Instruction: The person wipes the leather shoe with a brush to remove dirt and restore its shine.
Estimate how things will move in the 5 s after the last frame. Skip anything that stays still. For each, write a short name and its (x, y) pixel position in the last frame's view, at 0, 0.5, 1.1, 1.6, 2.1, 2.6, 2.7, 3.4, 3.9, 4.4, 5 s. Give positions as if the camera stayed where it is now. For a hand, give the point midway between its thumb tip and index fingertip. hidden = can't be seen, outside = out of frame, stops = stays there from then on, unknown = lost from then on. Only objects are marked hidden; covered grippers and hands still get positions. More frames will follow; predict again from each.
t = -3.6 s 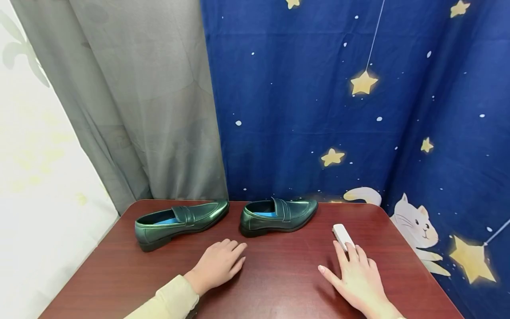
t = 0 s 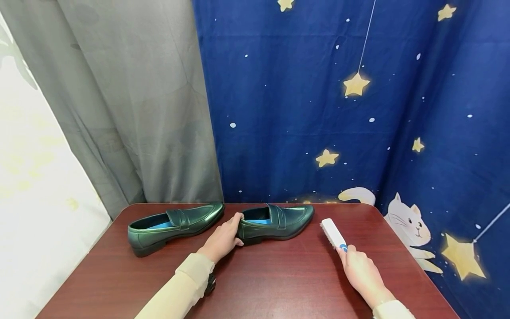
dark green leather loafer: (275, 225) (278, 234) (280, 242) (284, 245) (286, 247) (285, 245) (285, 244) (284, 239) stops
white shoe brush: (338, 240) (331, 238) (321, 237) (319, 237) (314, 237) (310, 237) (309, 237) (292, 238) (276, 238) (263, 239) (261, 241)
left hand: (240, 231) (239, 238) (241, 246) (243, 249) (244, 252) (247, 247) (247, 245) (245, 239) stops
right hand: (341, 256) (334, 252) (324, 252) (321, 253) (317, 252) (312, 252) (310, 252) (293, 252) (279, 253) (266, 254) (263, 254)

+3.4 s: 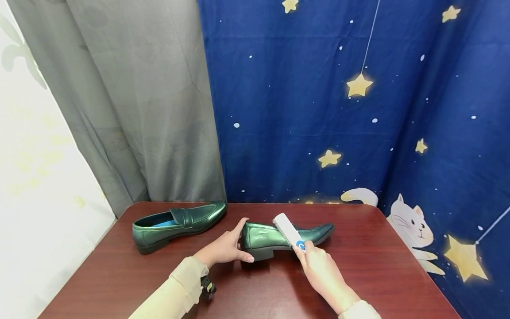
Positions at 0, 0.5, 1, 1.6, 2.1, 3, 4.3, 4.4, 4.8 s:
white shoe brush: (294, 237) (279, 237) (266, 238) (263, 240) (272, 241) (294, 241) (317, 241) (320, 240) (330, 239)
right hand: (296, 252) (281, 252) (268, 253) (265, 253) (274, 254) (296, 255) (320, 256) (323, 255) (333, 253)

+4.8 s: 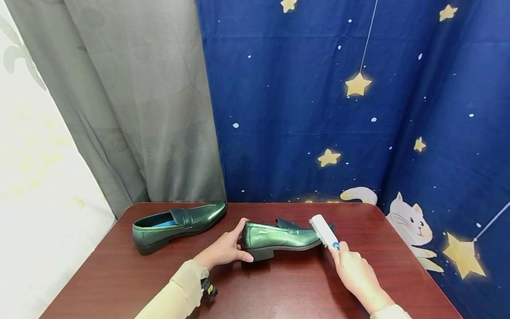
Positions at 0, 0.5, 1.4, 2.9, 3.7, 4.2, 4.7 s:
white shoe brush: (330, 237) (336, 234) (339, 231) (334, 235) (322, 238) (308, 239) (297, 239)
right hand: (333, 252) (339, 249) (340, 244) (334, 248) (322, 253) (310, 254) (298, 254)

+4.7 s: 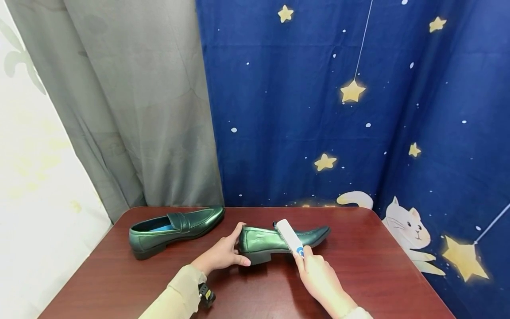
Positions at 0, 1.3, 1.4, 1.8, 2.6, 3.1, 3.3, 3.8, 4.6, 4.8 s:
white shoe brush: (295, 243) (270, 243) (268, 244) (263, 245) (267, 245) (277, 246) (280, 245) (289, 245) (299, 246) (299, 246)
right hand: (296, 258) (271, 257) (270, 257) (264, 258) (270, 258) (278, 258) (282, 258) (292, 259) (302, 262) (302, 262)

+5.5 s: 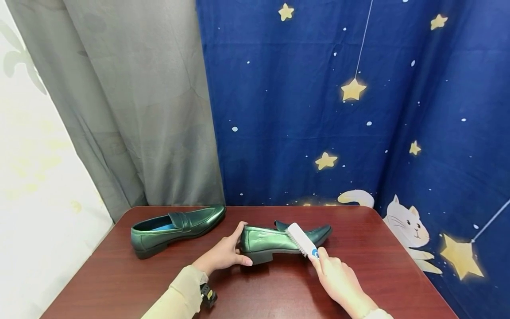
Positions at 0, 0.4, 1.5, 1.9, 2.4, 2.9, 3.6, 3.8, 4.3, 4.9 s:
white shoe brush: (308, 245) (313, 245) (329, 239) (333, 236) (337, 232) (335, 235) (329, 239) (327, 240) (320, 243) (307, 245)
right hand: (312, 260) (317, 260) (332, 254) (337, 252) (340, 246) (337, 248) (331, 253) (329, 255) (321, 258) (307, 259)

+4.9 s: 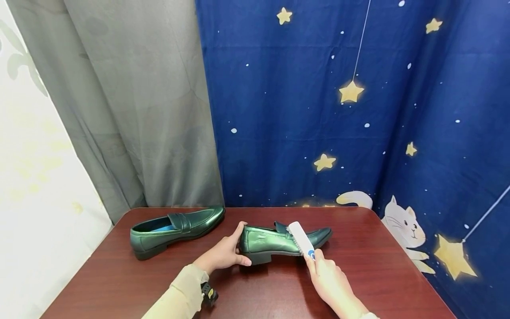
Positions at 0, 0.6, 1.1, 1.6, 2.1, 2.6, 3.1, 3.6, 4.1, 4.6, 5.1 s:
white shoe brush: (306, 245) (289, 244) (275, 245) (266, 245) (259, 246) (260, 247) (271, 248) (282, 249) (292, 249) (299, 250) (303, 249)
right hand: (305, 259) (289, 259) (275, 260) (266, 261) (259, 262) (260, 262) (272, 263) (283, 265) (294, 264) (301, 266) (306, 264)

